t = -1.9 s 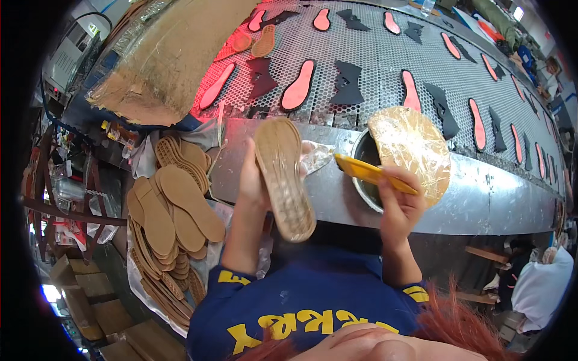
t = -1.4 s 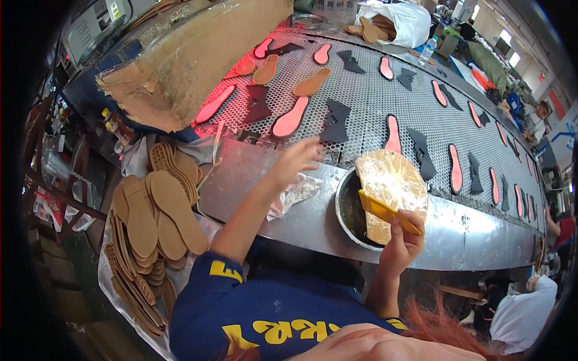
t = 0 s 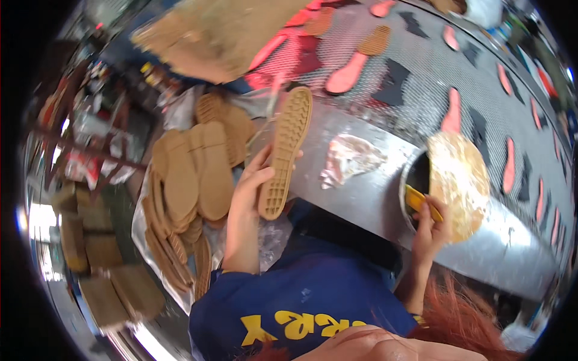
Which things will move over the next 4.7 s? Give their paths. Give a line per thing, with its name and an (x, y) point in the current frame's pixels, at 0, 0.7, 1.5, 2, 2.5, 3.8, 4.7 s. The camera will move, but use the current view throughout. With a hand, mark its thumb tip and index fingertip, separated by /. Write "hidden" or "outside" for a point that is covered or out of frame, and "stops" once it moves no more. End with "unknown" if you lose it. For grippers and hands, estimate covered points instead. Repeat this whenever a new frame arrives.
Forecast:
yellow glue brush: (422, 202) (445, 201) (433, 209) (413, 223) (435, 209) (398, 254) (392, 239)
tan rubber shoe sole: (285, 152) (412, 186) (450, 224) (451, 231) (467, 243) (429, 245) (411, 239)
left hand: (271, 169)/(280, 140) (324, 190)/(363, 184) (362, 228)/(390, 203) (340, 181)/(387, 186) (352, 191)/(396, 202) (362, 152)/(407, 168) (365, 158)/(404, 179)
right hand: (426, 205)/(426, 199) (453, 214)/(455, 207) (423, 235)/(440, 219) (405, 242)/(423, 230) (423, 229)/(440, 221) (412, 264)/(423, 250) (414, 231)/(418, 217)

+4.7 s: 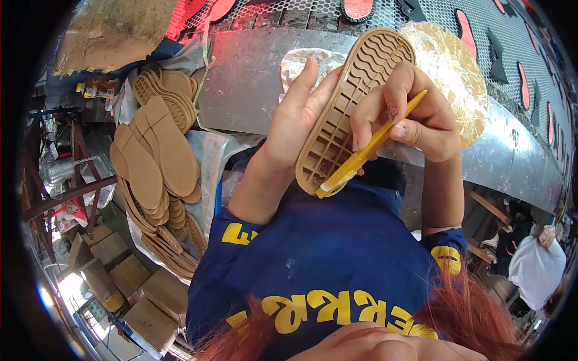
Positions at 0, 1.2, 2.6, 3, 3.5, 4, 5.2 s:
yellow glue brush: (370, 147) (406, 103) (377, 136) (363, 151) (361, 169) (362, 185) (460, 91)
tan rubber shoe sole: (350, 110) (266, 104) (310, 138) (332, 126) (357, 133) (401, 145) (322, 79)
left hand: (304, 57)/(369, 73) (299, 137)/(216, 64) (358, 150)/(305, 92) (382, 127)/(329, 88) (394, 157)/(369, 82) (380, 161)/(401, 99) (282, 64)/(340, 56)
right hand: (397, 128)/(398, 110) (414, 111)/(412, 103) (366, 197)/(386, 164) (344, 221)/(368, 190) (345, 272)/(371, 226) (351, 285)/(375, 245) (469, 121)/(483, 92)

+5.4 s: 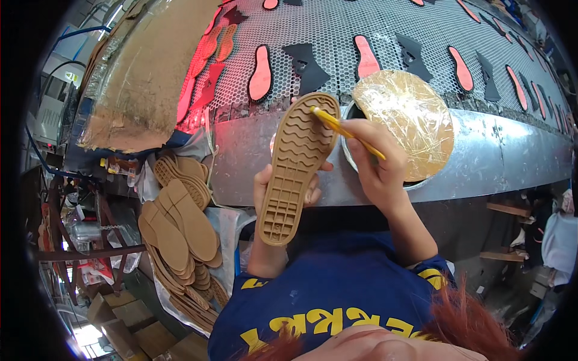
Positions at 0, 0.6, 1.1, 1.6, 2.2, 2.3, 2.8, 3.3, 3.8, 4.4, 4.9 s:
yellow glue brush: (345, 132) (368, 145) (313, 229) (321, 188) (405, 156) (406, 160) (389, 147) (373, 157) (374, 157) (374, 157) (379, 156)
tan rubber shoe sole: (296, 168) (286, 183) (235, 190) (253, 188) (265, 21) (252, 21) (106, 118) stops
tan rubber shoe sole: (193, 220) (193, 220) (193, 220) (193, 220) (193, 220) (193, 220) (186, 202) (195, 205) (199, 158) (244, 134) (256, 145)
left hand: (265, 159)/(312, 146) (289, 163)/(326, 154) (288, 156)/(326, 148) (288, 154)/(321, 146) (256, 34)/(274, 26) (265, 39)/(280, 35) (216, 197)/(187, 190) (221, 223)/(194, 209) (224, 198)/(194, 177) (247, 175)/(239, 156) (265, 174)/(254, 174)
right hand: (350, 141)/(348, 124) (352, 149)/(350, 135) (316, 212)/(305, 201) (316, 189)/(310, 179) (408, 154)/(408, 144) (408, 156)/(408, 147) (395, 151)/(395, 138) (373, 156)/(368, 149) (375, 155)/(371, 148) (381, 156)/(377, 148) (383, 156)/(378, 150)

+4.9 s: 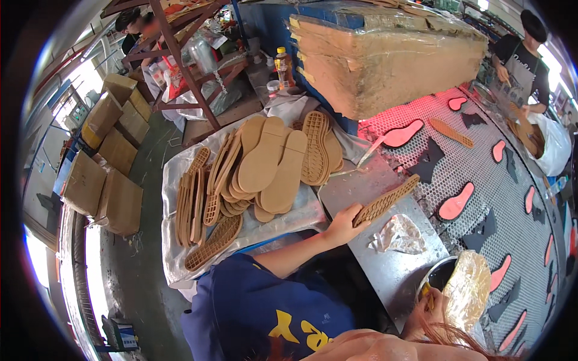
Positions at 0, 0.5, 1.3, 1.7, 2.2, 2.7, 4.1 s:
tan rubber shoe sole: (387, 200) (384, 201) (397, 219) (412, 229) (410, 218) (405, 190) (410, 249)
left hand: (369, 222)/(363, 212) (377, 205)/(376, 198) (391, 219)/(397, 211) (394, 221)/(403, 215) (395, 219)/(404, 212) (391, 220)/(399, 200) (384, 245)/(416, 251)
right hand: (429, 296)/(431, 291) (426, 296)/(429, 293) (426, 295)/(428, 291) (425, 298)/(429, 293) (425, 301)/(428, 295) (428, 305)/(433, 299) (418, 304)/(424, 301)

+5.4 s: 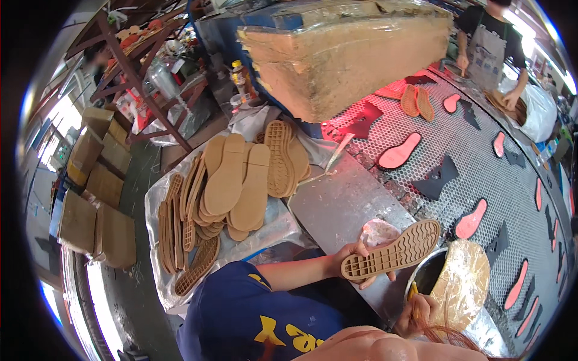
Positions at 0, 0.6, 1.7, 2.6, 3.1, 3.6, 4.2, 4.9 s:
yellow glue brush: (413, 292) (413, 291) (414, 291) (414, 290) (414, 290) (412, 291) (452, 303) (445, 288)
tan rubber shoe sole: (394, 252) (392, 252) (393, 253) (392, 253) (393, 252) (393, 253) (397, 265) (402, 285)
left hand: (367, 254)/(402, 250) (365, 256)/(400, 245) (369, 257)/(403, 246) (364, 259)/(401, 245) (368, 260)/(402, 248) (367, 262)/(403, 248) (361, 291)/(398, 261) (355, 310)/(396, 289)
right hand: (413, 300)/(415, 298) (409, 303)/(415, 298) (414, 301)/(417, 295) (410, 301)/(413, 296) (410, 299)/(415, 295) (413, 297)/(419, 292) (442, 327)/(454, 315) (424, 312)/(442, 299)

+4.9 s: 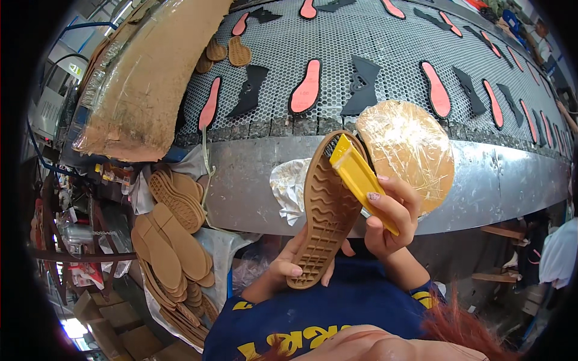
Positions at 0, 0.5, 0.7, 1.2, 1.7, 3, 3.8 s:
yellow glue brush: (361, 180) (355, 204) (355, 215) (345, 246) (343, 259) (363, 235) (375, 193)
tan rubber shoe sole: (328, 209) (328, 209) (330, 206) (326, 196) (324, 196) (335, 212) (258, 234)
left hand: (300, 271)/(332, 214) (295, 263)/(334, 215) (292, 254)/(333, 216) (281, 206)/(334, 196) (297, 198)/(338, 184) (303, 210)/(342, 195) (298, 244)/(265, 194)
right hand: (361, 224)/(371, 193) (365, 237)/(370, 211) (366, 246)/(368, 222) (350, 278)/(356, 252) (361, 294)/(358, 267) (423, 220)/(413, 227) (380, 199)/(377, 194)

